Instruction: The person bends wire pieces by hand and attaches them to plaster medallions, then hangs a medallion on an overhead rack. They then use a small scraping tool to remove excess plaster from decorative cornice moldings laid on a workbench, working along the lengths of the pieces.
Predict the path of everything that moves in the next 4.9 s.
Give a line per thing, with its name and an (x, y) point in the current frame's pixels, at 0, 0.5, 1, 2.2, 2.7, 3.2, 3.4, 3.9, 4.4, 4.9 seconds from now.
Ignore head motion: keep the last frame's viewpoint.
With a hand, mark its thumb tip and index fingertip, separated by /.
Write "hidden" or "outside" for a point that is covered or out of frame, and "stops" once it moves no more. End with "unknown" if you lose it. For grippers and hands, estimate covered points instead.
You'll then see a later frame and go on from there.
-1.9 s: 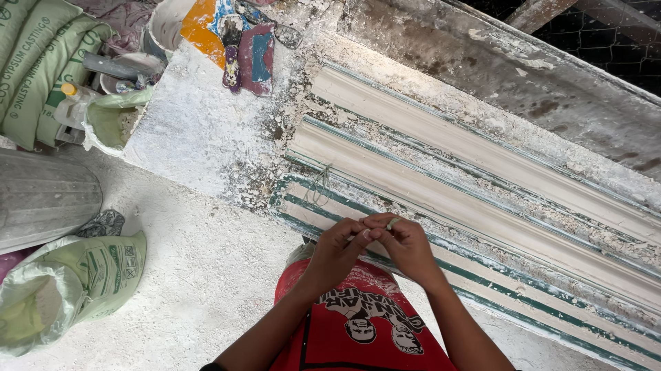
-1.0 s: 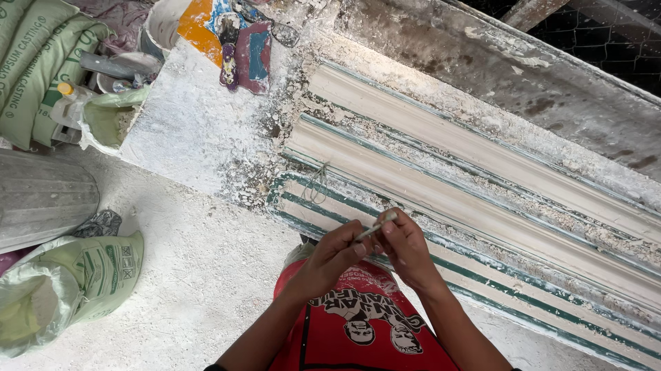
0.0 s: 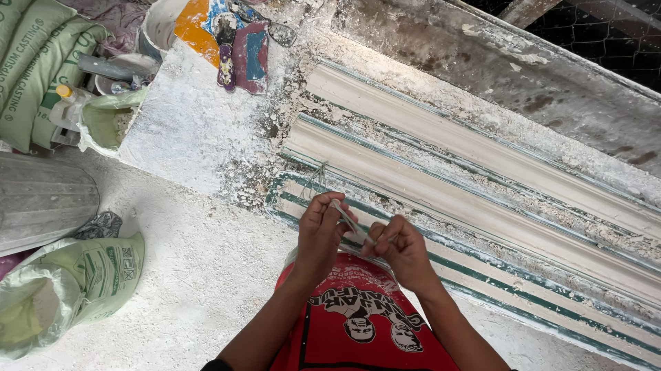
short grey wire piece: (351, 222) (385, 223) (353, 216) (333, 233) (307, 201) hidden hidden hidden hidden hidden
bunch of grey wire loops: (315, 182) (315, 182) (315, 182) (315, 182) (315, 182) (315, 182) (316, 184) (366, 204) (456, 217) (632, 259)
left hand: (337, 205)/(346, 200) (382, 256)/(385, 252) (342, 203)/(342, 199) (334, 222)/(330, 218) (308, 204)/(309, 198) (311, 213)/(312, 197) (302, 213)/(308, 204) (350, 220)/(352, 217) (407, 218)/(408, 223) (528, 230)/(526, 206)
right hand: (382, 237)/(385, 241) (404, 209)/(402, 213) (384, 230)/(386, 235) (374, 234)/(378, 236) (383, 208)/(374, 203) (384, 217)/(377, 213) (384, 219)/(377, 215) (369, 234)/(377, 193) (427, 232)/(426, 233) (520, 255)/(511, 257)

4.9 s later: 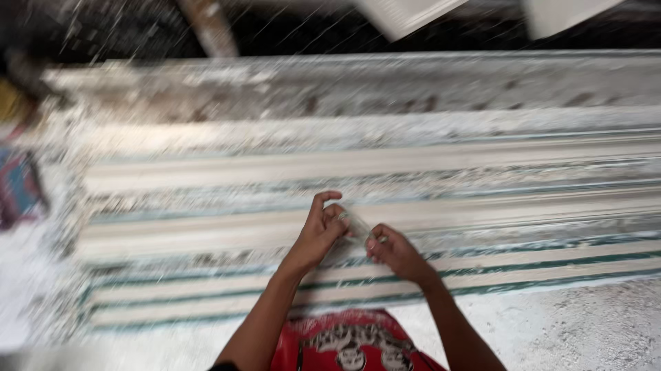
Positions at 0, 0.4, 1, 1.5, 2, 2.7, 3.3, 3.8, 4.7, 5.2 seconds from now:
bunch of grey wire loops: (356, 228) (571, 123) outside outside outside hidden hidden hidden hidden hidden
left hand: (347, 221)/(342, 199) (377, 171)/(375, 151) (354, 198)/(348, 185) (352, 205)/(348, 193) (352, 209)/(348, 198) (354, 221)/(348, 205) (285, 269)/(262, 252) (181, 262)/(184, 263) (43, 217)/(7, 210) outside
right hand: (370, 241)/(370, 245) (541, 130)/(522, 138) outside outside outside outside (350, 263)/(353, 273) (334, 237)/(337, 252) (319, 234)/(343, 230) (260, 222)/(269, 205)

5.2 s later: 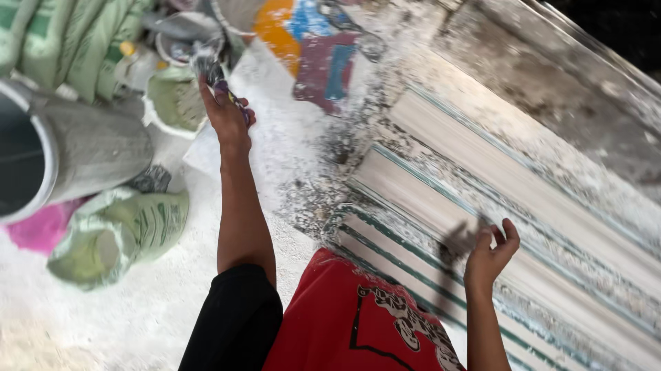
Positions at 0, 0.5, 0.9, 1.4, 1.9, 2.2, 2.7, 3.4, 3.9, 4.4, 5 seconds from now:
metal scraper with purple handle: (217, 82) (238, 136) (221, 91) (203, 67) (272, 119) (312, 149) (411, 239) (412, 241) (382, 224) (387, 217) (411, 214)
left hand: (219, 85)/(205, 71) (239, 136)/(243, 129) (233, 93)/(220, 87) (223, 74)/(222, 64) (196, 136)/(191, 130) (325, 177)/(322, 169) (384, 244)/(396, 222) (388, 228)/(389, 215) (365, 213)/(372, 208) (362, 232)/(365, 213) (392, 209)/(412, 213)
right hand: (487, 231)/(507, 221) (449, 194)/(456, 181) (447, 201)/(453, 186) (432, 194)/(437, 178) (421, 199)/(426, 186) (401, 241)/(404, 220) (411, 261)/(417, 236) (413, 257)/(412, 231) (381, 233)/(378, 211) (397, 282)/(406, 256) (490, 291)/(513, 292)

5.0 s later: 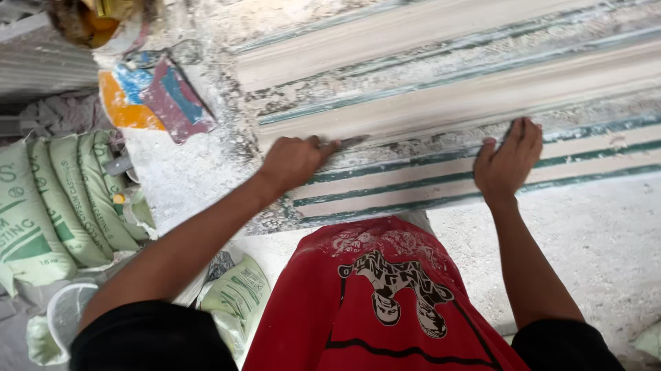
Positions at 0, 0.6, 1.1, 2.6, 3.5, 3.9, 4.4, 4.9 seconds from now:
metal scraper with purple handle: (339, 145) (336, 145) (350, 143) (477, 134) (521, 118) (491, 119) (448, 121) (453, 120)
left hand: (324, 155)/(345, 143) (312, 155)/(339, 139) (325, 156)/(351, 138) (456, 156)/(466, 147) (506, 138)/(513, 129) (463, 146)/(489, 125) (414, 129)/(438, 111) (428, 135)/(449, 111)
right hand: (493, 138)/(517, 119) (485, 136)/(512, 118) (488, 138)/(520, 120) (525, 139)/(552, 117) outside (653, 107)/outside (641, 113)/outside (649, 112)/outside

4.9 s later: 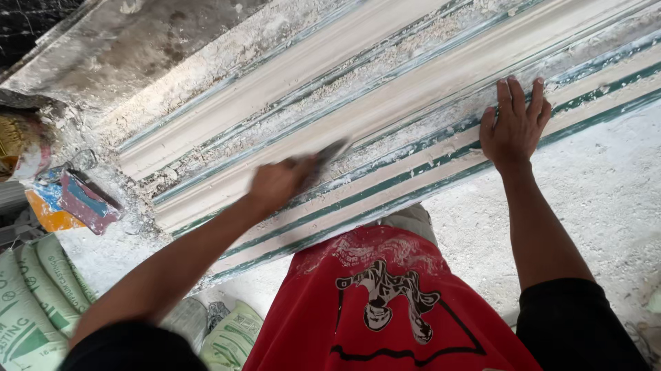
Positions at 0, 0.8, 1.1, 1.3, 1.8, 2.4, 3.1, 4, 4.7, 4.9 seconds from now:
metal scraper with purple handle: (323, 158) (366, 145) (406, 118) (367, 136) (404, 123) (465, 82) (557, 51) (509, 63) (477, 88) (594, 24)
left hand: (305, 177)/(319, 151) (335, 165)/(358, 136) (381, 136)/(400, 109) (353, 153)/(369, 129) (380, 144)/(407, 114) (447, 102)/(454, 78) (537, 86)/(554, 62) (484, 87)/(503, 57) (473, 105)/(475, 82) (577, 48)/(595, 19)
right hand: (491, 107)/(502, 82) (492, 112)/(505, 85) (491, 110)/(505, 83) (489, 109)/(505, 83) (487, 113)/(505, 89) (542, 92)/(543, 76) (634, 27)/outside (624, 37)/(642, 12) outside outside

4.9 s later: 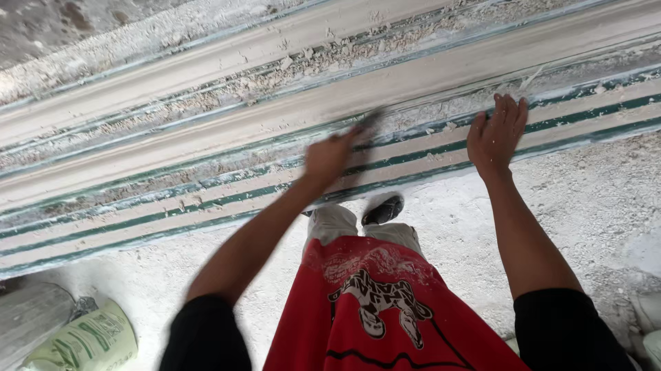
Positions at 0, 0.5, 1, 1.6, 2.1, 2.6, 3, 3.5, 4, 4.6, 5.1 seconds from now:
metal scraper with purple handle: (362, 127) (332, 121) (380, 114) (413, 106) (495, 79) (535, 61) (395, 120) (582, 85) (484, 84) (529, 75) (519, 66)
left hand: (348, 142)/(363, 123) (320, 132)/(325, 117) (352, 126)/(370, 110) (386, 119)/(407, 101) (473, 92)/(491, 75) (506, 75)/(520, 58) (383, 139)/(387, 120) (572, 107)/(577, 97) (466, 98)/(478, 83) (507, 84)/(511, 77) (510, 76)/(500, 78)
right hand: (482, 108)/(498, 87) (483, 108)/(499, 88) (482, 118)/(499, 97) (487, 117)/(504, 97) (484, 116)/(502, 100) (481, 119)/(505, 97) (616, 72)/(635, 52) (634, 64)/(660, 37) (641, 69)/outside (612, 82)/(629, 65) (616, 82)/(635, 61)

